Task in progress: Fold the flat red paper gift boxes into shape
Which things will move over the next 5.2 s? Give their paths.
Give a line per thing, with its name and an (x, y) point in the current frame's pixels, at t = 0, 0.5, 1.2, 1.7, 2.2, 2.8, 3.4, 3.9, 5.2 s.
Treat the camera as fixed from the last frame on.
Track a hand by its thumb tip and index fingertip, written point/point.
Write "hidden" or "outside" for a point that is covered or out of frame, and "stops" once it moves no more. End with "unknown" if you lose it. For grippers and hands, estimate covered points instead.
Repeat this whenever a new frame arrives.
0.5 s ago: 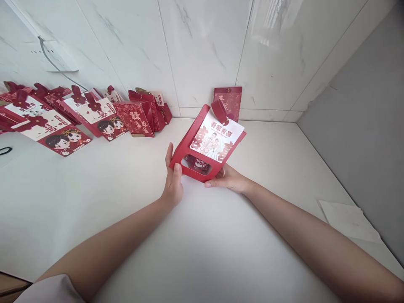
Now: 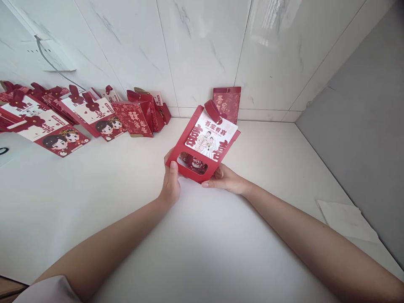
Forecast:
red gift box with window and wedding couple card: (204, 146) (202, 140) (199, 148) (169, 147) (175, 146) (175, 140) (201, 169) (203, 169) (202, 157)
left hand: (173, 161)/(178, 148) (174, 160)/(181, 153) (206, 188)/(206, 167) (197, 174)/(199, 156) (199, 173)/(200, 160) (191, 167)/(191, 154) (183, 169)/(187, 150) (196, 172)/(196, 160) unknown
right hand: (204, 186)/(195, 161) (204, 178)/(201, 155) (240, 150)/(221, 146) (222, 160)/(221, 139) (215, 156)/(205, 159) (221, 153)/(210, 151) (223, 163)/(216, 143) (223, 166)/(217, 143) (216, 158)/(208, 151)

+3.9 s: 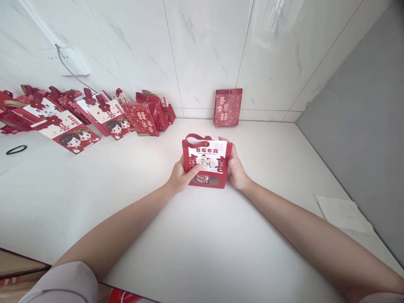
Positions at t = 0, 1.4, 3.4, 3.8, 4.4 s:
red gift box with window and wedding couple card: (206, 163) (206, 153) (200, 156) (200, 150) (202, 144)
right hand: (225, 159)/(219, 140) (219, 153)/(211, 147) (210, 174)/(203, 151) (206, 172)/(212, 146) (216, 154)/(220, 157)

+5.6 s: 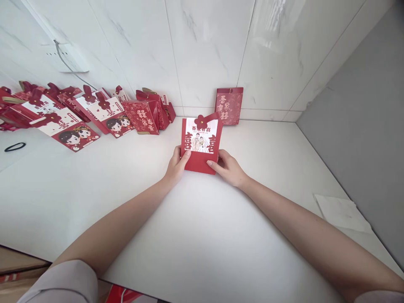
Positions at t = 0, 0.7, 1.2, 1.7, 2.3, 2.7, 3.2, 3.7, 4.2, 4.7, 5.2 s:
red gift box with window and wedding couple card: (201, 146) (199, 152) (199, 151) (196, 144) (197, 151) (200, 152) (202, 160) (211, 162) (223, 175) (221, 174) (224, 176)
left hand: (188, 150)/(189, 146) (188, 150)/(191, 143) (188, 150)/(191, 143) (189, 151)/(177, 134) (197, 165)/(199, 147) (190, 162)/(191, 143) (204, 169)/(200, 155) (198, 165)/(196, 142) (207, 175)/(212, 157) (204, 174)/(208, 160) (209, 181)/(209, 164)
right hand: (208, 162)/(208, 155) (206, 166)/(208, 154) (206, 166)/(209, 155) (207, 165)/(210, 156) (208, 173)/(209, 149) (204, 178)/(199, 154) (203, 170)/(197, 147) (229, 147)/(221, 139) (241, 145)/(235, 137) (241, 151)/(249, 161) (239, 143)/(243, 139)

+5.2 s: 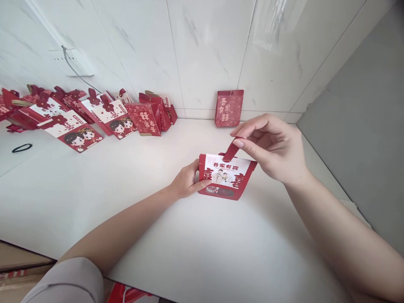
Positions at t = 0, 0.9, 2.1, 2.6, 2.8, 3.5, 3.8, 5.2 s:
red gift box with window and wedding couple card: (225, 177) (226, 177) (222, 178) (222, 186) (219, 188) (220, 188) (222, 187) hidden
left hand: (210, 181)/(210, 165) (211, 184)/(212, 166) (220, 165)/(215, 162) (221, 171)/(210, 180) (219, 172)/(209, 180) (224, 171)/(225, 172) (224, 174)/(216, 184) unknown
right hand: (239, 145)/(242, 140) (231, 161)/(231, 167) (230, 163)/(229, 163) (235, 173)/(232, 174) (233, 173)/(230, 177) (235, 176)/(228, 166) (227, 161)/(231, 165) (232, 170)/(230, 174)

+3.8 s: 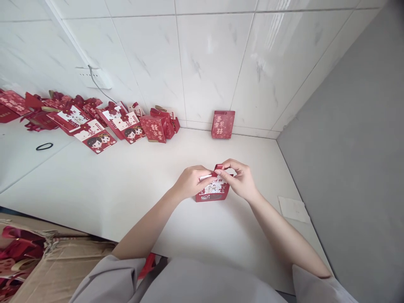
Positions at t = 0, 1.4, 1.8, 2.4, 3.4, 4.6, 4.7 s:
red floral gift box with gold ribbon: (153, 129) (153, 129) (153, 129) (153, 129) (156, 127) (203, 153) (207, 152)
right hand: (216, 171)/(219, 173) (222, 175)/(220, 178) (219, 175)/(218, 178) (215, 174)/(214, 178) (219, 144)/(218, 145) (210, 147)/(210, 138) (215, 144)/(215, 138)

